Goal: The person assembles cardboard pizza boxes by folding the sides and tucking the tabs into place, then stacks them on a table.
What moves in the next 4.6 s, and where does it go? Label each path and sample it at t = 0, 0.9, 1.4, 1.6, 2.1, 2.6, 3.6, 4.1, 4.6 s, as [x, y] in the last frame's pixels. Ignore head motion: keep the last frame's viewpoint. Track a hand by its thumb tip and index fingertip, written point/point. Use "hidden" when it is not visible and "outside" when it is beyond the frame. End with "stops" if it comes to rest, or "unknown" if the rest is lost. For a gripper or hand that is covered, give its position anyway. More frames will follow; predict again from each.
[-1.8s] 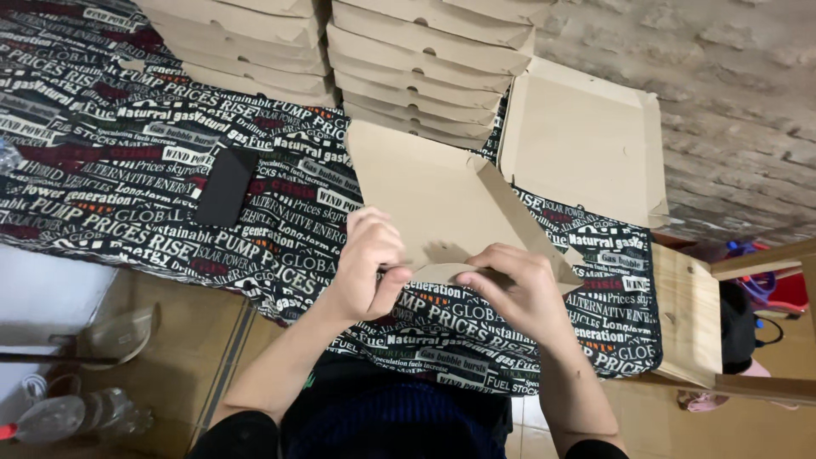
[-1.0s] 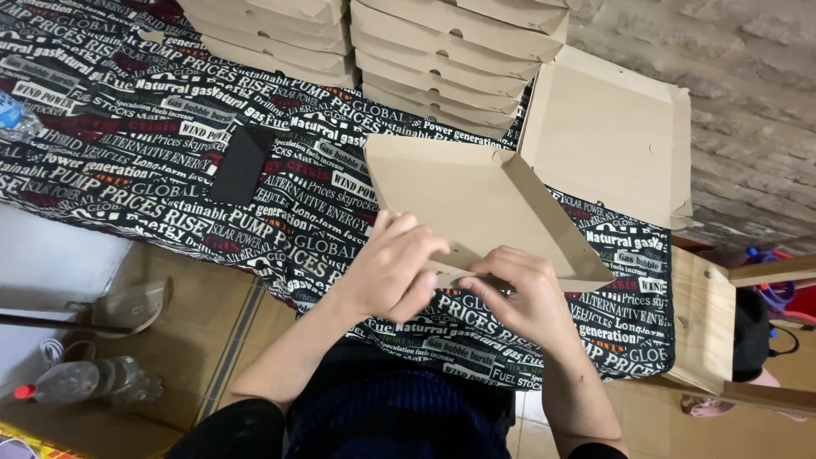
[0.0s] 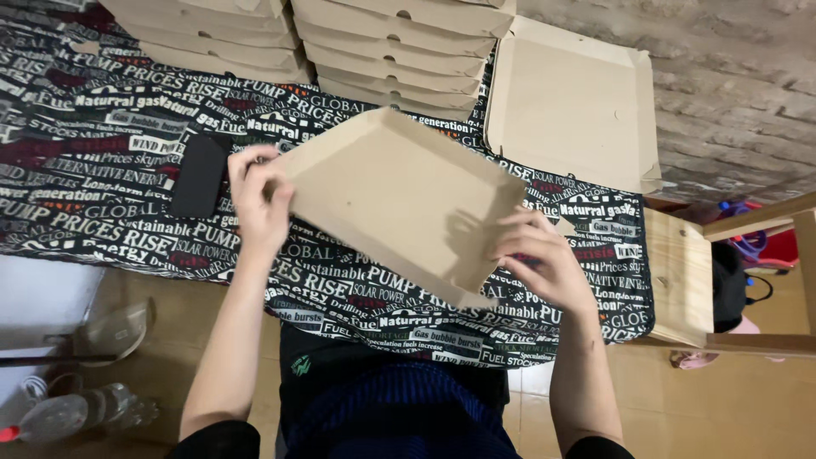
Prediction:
brown cardboard pizza box tray: [398, 204] [473, 215] [401, 180] [376, 176] stops
brown cardboard pizza box lid: [574, 105] [574, 105] [574, 105] [574, 105] [576, 101] [586, 161] [563, 237] [546, 233] [502, 198]
left hand: [291, 187]/[283, 180] [448, 286]/[431, 268] [311, 254]/[301, 242] [364, 273]/[352, 251] [414, 284]/[412, 264] [459, 229]/[463, 195] [508, 253]/[531, 226] [477, 272]/[445, 222] [364, 169]/[351, 151]
right hand: [494, 259]/[491, 259] [460, 262]/[457, 261] [550, 173]/[558, 154] [530, 173]/[532, 156] [532, 157]/[529, 154] [599, 180]/[593, 172] [534, 253]/[537, 221] [587, 268]/[618, 250] [603, 232]/[624, 213]

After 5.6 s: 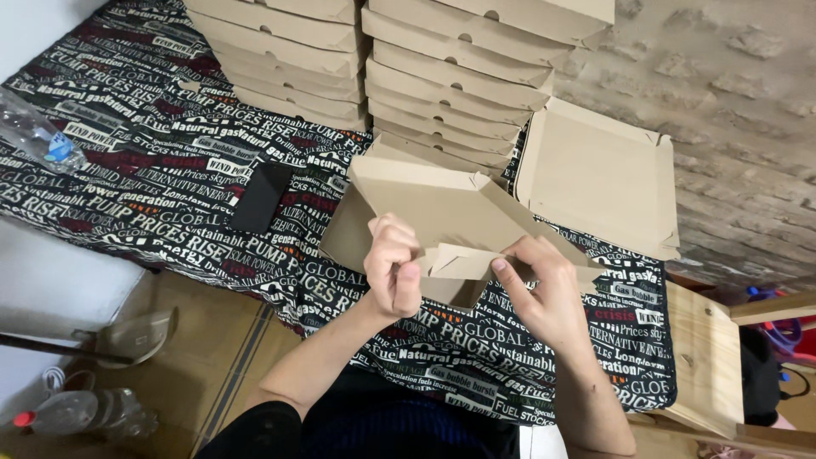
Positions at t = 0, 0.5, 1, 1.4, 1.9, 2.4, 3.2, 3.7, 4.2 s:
brown cardboard pizza box lid: [453, 219] [465, 225] [471, 227] [475, 210] [460, 223] [473, 225] [429, 232] [486, 209] [416, 238]
left hand: [410, 265]/[410, 269] [442, 258]/[457, 242] [459, 286]/[437, 275] [332, 194]/[350, 185] [489, 308]/[484, 239] [378, 235]/[382, 237] [320, 154]/[326, 142] [375, 175]/[339, 106] [377, 163]/[364, 142]
right hand: [498, 260]/[500, 273] [492, 266]/[493, 275] [490, 282]/[494, 275] [611, 296]/[588, 265] [487, 284]/[482, 268] [600, 270]/[622, 228] [501, 302]/[497, 305] [655, 215]/[637, 224] [504, 220]/[520, 209]

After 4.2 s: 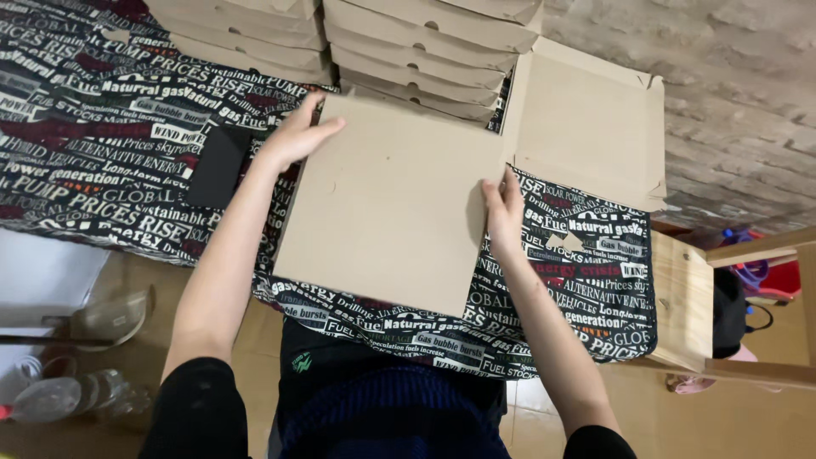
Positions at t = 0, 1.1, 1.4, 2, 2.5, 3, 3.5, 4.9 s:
brown cardboard pizza box lid: [393, 201] [393, 219] [391, 230] [408, 202] [403, 203] [372, 206] [375, 212] [407, 193]
left hand: [344, 120]/[329, 96] [367, 129]/[354, 121] [344, 175]/[331, 145] [351, 158]/[349, 128] [433, 78]/[432, 15] [489, 85]/[491, 108] [496, 104]/[487, 150] [363, 133]/[337, 132]
right hand: [486, 178]/[503, 163] [502, 198]/[507, 193] [493, 244]/[508, 225] [496, 219]/[508, 203] [469, 207]/[486, 153] [474, 184]/[462, 183] [475, 188]/[467, 196] [500, 186]/[520, 175]

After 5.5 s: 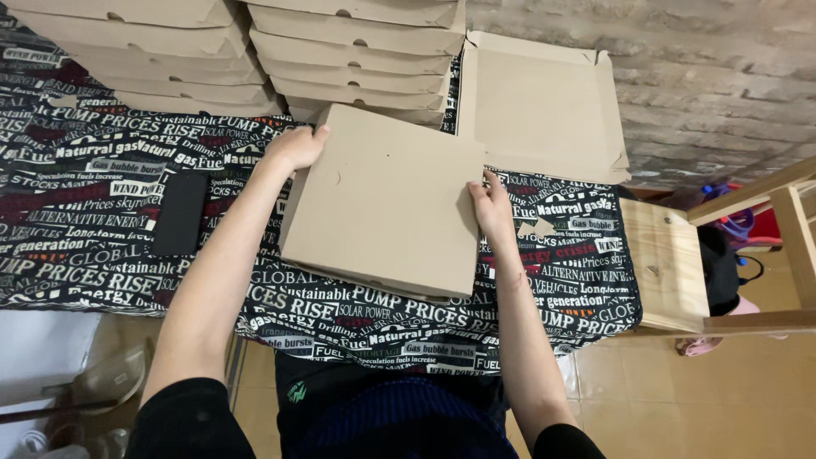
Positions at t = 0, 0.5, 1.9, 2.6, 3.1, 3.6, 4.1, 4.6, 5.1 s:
brown cardboard pizza box lid: [386, 198] [376, 223] [377, 230] [378, 231] [246, 188] outside hidden hidden hidden
left hand: [334, 125]/[315, 140] [327, 154]/[311, 175] [283, 284]/[269, 242] [306, 279]/[273, 238] [266, 228]/[270, 239] outside [429, 75]/[446, 17] [416, 208]/[420, 203] [413, 205]/[417, 200]
right hand: [470, 180]/[481, 170] [460, 203]/[471, 194] [433, 346]/[453, 293] [459, 305]/[448, 295] [434, 284]/[482, 239] [452, 256]/[451, 220] [487, 173]/[484, 150] [479, 164]/[478, 151] [485, 170]/[487, 160]

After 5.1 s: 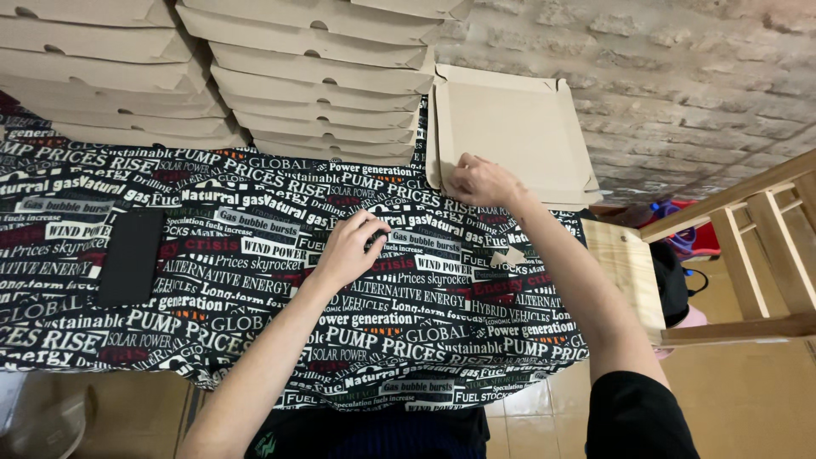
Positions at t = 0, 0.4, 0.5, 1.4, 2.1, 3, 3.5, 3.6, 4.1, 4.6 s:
brown cardboard pizza box blank with corner tabs: [513, 135] [508, 135] [504, 139] [478, 252] [473, 308] [387, 323] [343, 325] [340, 322] [366, 319] [374, 312]
left hand: [385, 238]/[389, 233] [390, 240]/[396, 233] [398, 240]/[405, 231] [379, 282]/[401, 256] [440, 338]/[422, 330] [233, 257]/[254, 248] [321, 282]/[333, 286] [309, 292]/[317, 299] [385, 333]/[368, 306] [241, 241]/[256, 238]
right hand: [456, 198]/[457, 189] [487, 188]/[484, 179] [489, 195]/[484, 185] [431, 315]/[429, 305] [487, 326]/[483, 304] [525, 297]/[524, 290] [415, 286]/[421, 287] [413, 288]/[416, 292] [410, 303]/[413, 306] [536, 283]/[530, 274]

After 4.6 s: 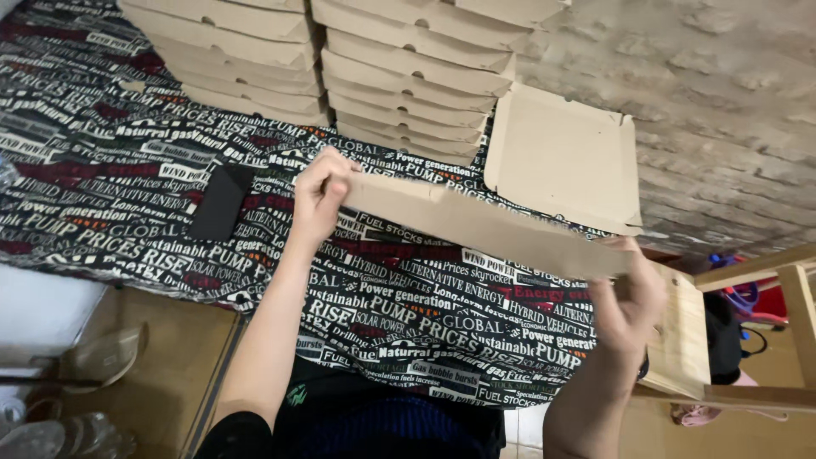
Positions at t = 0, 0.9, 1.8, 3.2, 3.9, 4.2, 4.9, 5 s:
brown cardboard pizza box blank with corner tabs: [472, 227] [479, 231] [464, 221] [461, 233] [462, 233] [451, 228] [413, 238] [408, 238]
left hand: [340, 185]/[344, 192] [455, 292]/[437, 269] [440, 286]/[438, 240] [415, 258]/[406, 277] [449, 299]/[414, 280] [424, 304]/[394, 284] [337, 312]/[332, 312] [330, 310]/[326, 310]
right hand: [596, 268]/[590, 262] [477, 271]/[480, 265] [488, 268]/[488, 270] [471, 276]/[471, 284] [463, 284]/[472, 295] [443, 297]/[448, 295] [504, 197]/[510, 182] [490, 198]/[504, 178]

